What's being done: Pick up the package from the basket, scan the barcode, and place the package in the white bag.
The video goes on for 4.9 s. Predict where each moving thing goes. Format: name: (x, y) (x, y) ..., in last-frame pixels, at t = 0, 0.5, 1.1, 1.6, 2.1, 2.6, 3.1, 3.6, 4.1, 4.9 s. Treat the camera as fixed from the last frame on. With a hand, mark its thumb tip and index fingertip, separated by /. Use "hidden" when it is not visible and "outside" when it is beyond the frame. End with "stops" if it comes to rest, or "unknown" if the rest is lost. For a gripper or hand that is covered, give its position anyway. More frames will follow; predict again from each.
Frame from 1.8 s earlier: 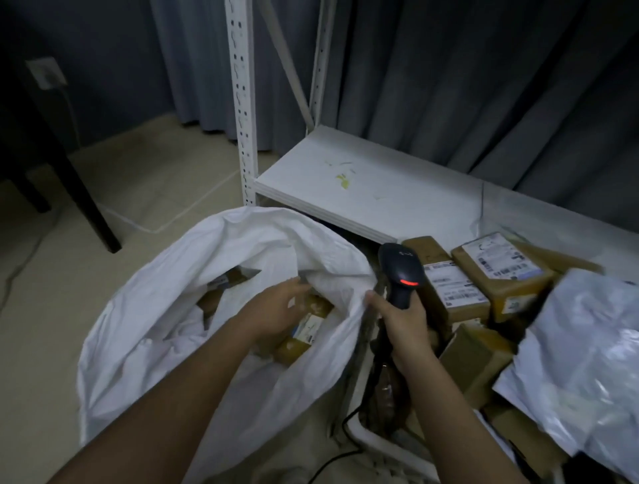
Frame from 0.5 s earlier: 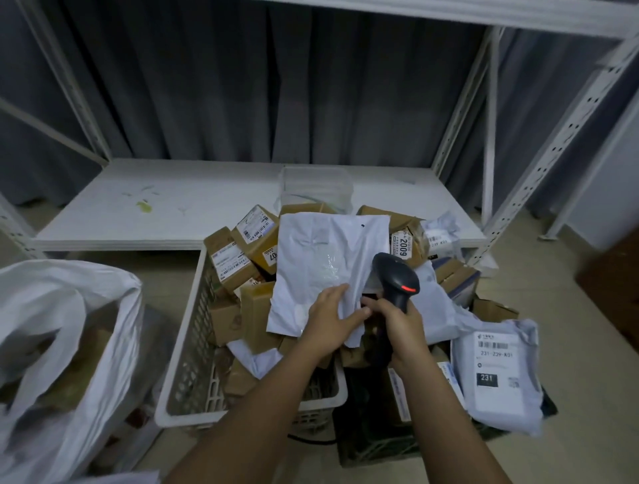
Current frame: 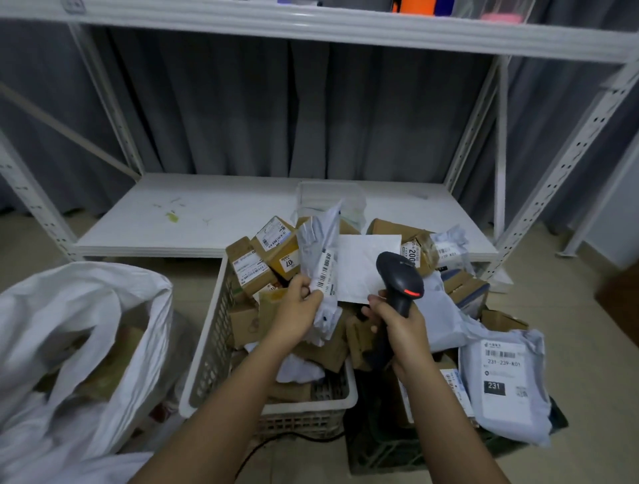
black barcode scanner: (399, 283) (310, 238) (262, 239) (205, 297) (169, 298) (144, 309) (148, 308) (220, 300) (413, 285) (370, 267)
gray plastic mailer: (321, 269) (243, 304) (199, 306) (184, 284) (161, 284) (59, 303) (98, 342) (68, 367) stops
white padded envelope: (364, 266) (364, 266) (364, 266) (364, 266) (364, 266) (364, 266) (364, 266) (364, 266) (352, 293) (302, 273)
left hand: (317, 288)/(318, 291) (200, 293)/(204, 292) (124, 295)/(132, 303) (119, 269)/(125, 273) (76, 278)/(87, 282) outside (45, 370)/(61, 339) (148, 295)/(162, 285) (322, 294)/(329, 282) (278, 270)/(285, 266)
right hand: (370, 300)/(376, 297) (277, 266)/(301, 242) (237, 264)/(256, 251) (187, 332)/(201, 328) (151, 334)/(167, 333) (123, 338)/(137, 343) (132, 332)/(142, 335) (206, 323)/(211, 327) (386, 300)/(392, 299) (341, 292)/(345, 274)

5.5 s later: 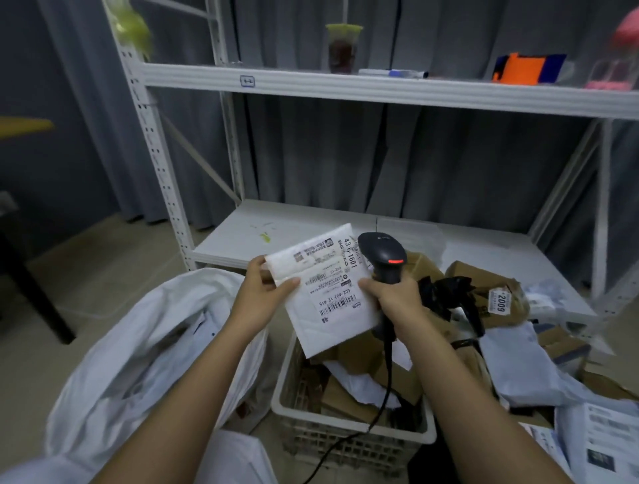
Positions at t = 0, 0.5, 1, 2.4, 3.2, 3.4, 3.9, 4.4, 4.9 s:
black barcode scanner: (383, 256) (350, 289) (336, 307) (266, 280) (453, 342) (502, 349) (507, 358) (515, 357) (462, 321)
white padded envelope: (324, 289) (283, 266) (275, 260) (214, 324) hidden hidden hidden hidden hidden
brown box marked 3-1: (474, 369) (474, 369) (474, 369) (474, 369) (474, 369) (474, 369) (461, 369) (444, 348) (373, 306)
large white woven bag: (155, 364) (155, 364) (155, 364) (174, 370) (184, 352) stops
left hand: (296, 277)/(277, 258) (261, 280)/(252, 269) (251, 274)/(241, 263) (212, 332)/(217, 319) (371, 339)/(365, 330) (417, 357)/(410, 346) (482, 367)/(419, 352) (446, 316)/(400, 309) (330, 280)/(336, 291)
right hand: (361, 282)/(372, 272) (337, 311)/(345, 299) (328, 331)/(346, 338) (248, 292)/(259, 286) (431, 365)/(441, 368) (473, 365)/(484, 368) (482, 371)/(487, 368) (482, 371)/(488, 370) (424, 326)/(441, 321)

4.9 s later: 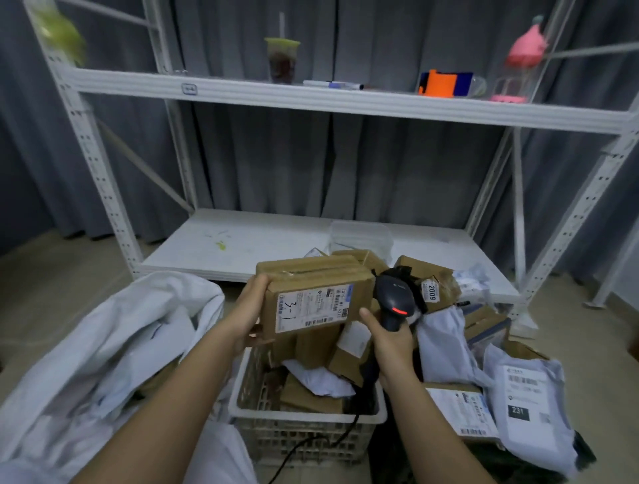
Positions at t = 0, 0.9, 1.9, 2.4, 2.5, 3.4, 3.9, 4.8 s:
black barcode scanner: (394, 302) (357, 245) (311, 285) (256, 291) (236, 298) (299, 308) (398, 309) (391, 264)
brown box marked 3-1: (315, 296) (293, 269) (249, 260) (161, 288) (134, 302) (128, 351) stops
flat printed cardboard box: (354, 344) (354, 344) (354, 344) (354, 344) (354, 344) (354, 344) (359, 330) (338, 296)
left hand: (272, 274)/(280, 286) (260, 263)/(274, 278) (245, 269)/(224, 251) (155, 289)/(111, 273) (133, 305)/(84, 291) (212, 312)/(219, 297) (345, 319)/(345, 312) (341, 291)/(340, 270)
right hand: (362, 310)/(378, 305) (312, 257)/(335, 247) (291, 309)/(311, 316) (236, 313)/(246, 317) (220, 319)/(226, 321) (284, 326)/(293, 331) (380, 328)/(387, 331) (365, 282)/(381, 267)

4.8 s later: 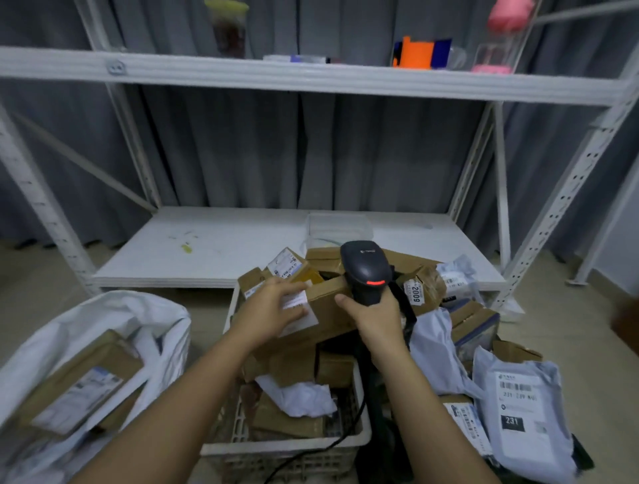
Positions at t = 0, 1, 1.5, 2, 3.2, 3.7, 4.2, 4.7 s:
black barcode scanner: (365, 271) (256, 248) (259, 239) (192, 309) (161, 300) (159, 288) (177, 291) (288, 268)
flat printed cardboard box: (305, 314) (187, 284) (162, 270) (123, 247) (58, 363) (139, 347) (142, 350) (122, 354)
large white woven bag: (90, 384) (90, 384) (90, 384) (90, 384) (94, 443) (74, 431) (69, 418) (60, 402)
left hand: (310, 306)/(309, 279) (111, 309)/(124, 284) (86, 298)/(61, 281) (64, 287)/(34, 268) (29, 390)/outside (117, 373)/(85, 363) (116, 365)/(99, 344) (207, 266)/(208, 269)
right hand: (336, 295)/(354, 276) (226, 257)/(245, 258) (218, 267)/(239, 257) (174, 348)/(187, 328) (153, 321)/(160, 313) (148, 312)/(150, 306) (162, 310)/(168, 306) (274, 288)/(279, 289)

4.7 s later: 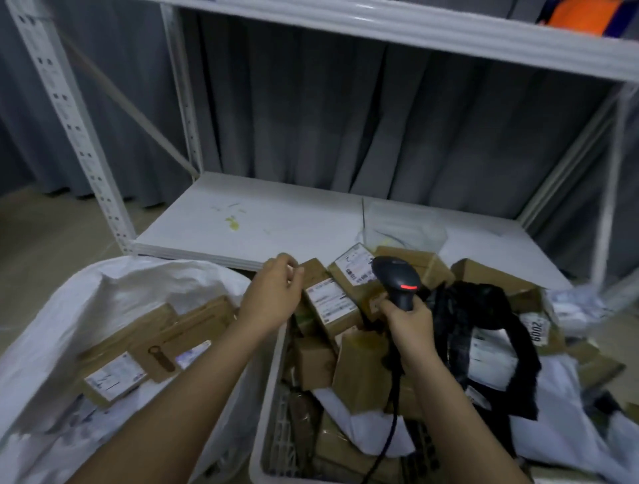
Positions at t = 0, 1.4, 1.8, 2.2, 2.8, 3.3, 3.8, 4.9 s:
black barcode scanner: (397, 281) (466, 314) (447, 314) (430, 301) (366, 298) (367, 345) (360, 361) (280, 316)
box with yellow tape: (359, 274) (362, 333) (323, 330) (297, 304) (270, 260) (248, 270) (234, 282) (210, 331)
large white woven bag: (125, 364) (125, 364) (125, 364) (125, 364) (125, 364) (125, 364) (125, 364) (124, 387)
left hand: (302, 266)/(299, 269) (345, 319)/(325, 294) (246, 292)/(251, 286) (253, 328)/(200, 314) (259, 292)/(186, 255) (230, 303)/(188, 226) (213, 319)/(160, 239) (195, 356)/(178, 315)
right hand: (378, 304)/(384, 305) (430, 332)/(446, 303) (397, 326)/(418, 312) (377, 318)/(408, 292) (319, 328)/(350, 292) (335, 407)/(347, 359) (327, 431)/(357, 424) (262, 356)/(274, 349)

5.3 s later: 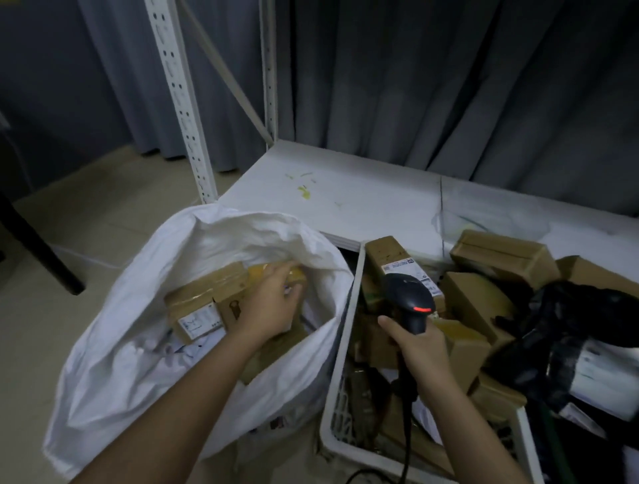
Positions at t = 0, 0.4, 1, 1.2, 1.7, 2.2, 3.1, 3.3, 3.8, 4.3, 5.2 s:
black barcode scanner: (408, 301) (508, 308) (513, 321) (531, 312) (562, 304) (493, 404) (487, 386) (494, 379) (515, 393) outside (370, 319)
box with yellow tape: (280, 282) (278, 302) stops
long box marked 4-2: (402, 269) (419, 278) (414, 261) (450, 242) (460, 389) outside (424, 414) (423, 402) (407, 400) (412, 409) (214, 311)
large white woven bag: (205, 334) (205, 334) (205, 334) (205, 334) (205, 334) (205, 334) (205, 334) (205, 334) (205, 334) (205, 334) (206, 359)
left hand: (298, 281)/(298, 257) (429, 281)/(410, 265) (437, 278)/(385, 249) (451, 291)/(399, 223) (434, 448)/(492, 291) outside/(567, 368) (444, 420)/(359, 353) (413, 371)/(359, 332) (410, 409)/(339, 309) (417, 411)/(363, 311) (228, 312)/(128, 213)
right hand: (380, 318)/(391, 320) (471, 326)/(483, 328) (481, 338)/(496, 347) (496, 328)/(506, 334) (509, 355)/(531, 321) (450, 454)/(456, 423) (445, 410)/(452, 409) (450, 403)/(455, 393) (474, 408)/(486, 412) outside (341, 352)/(351, 359)

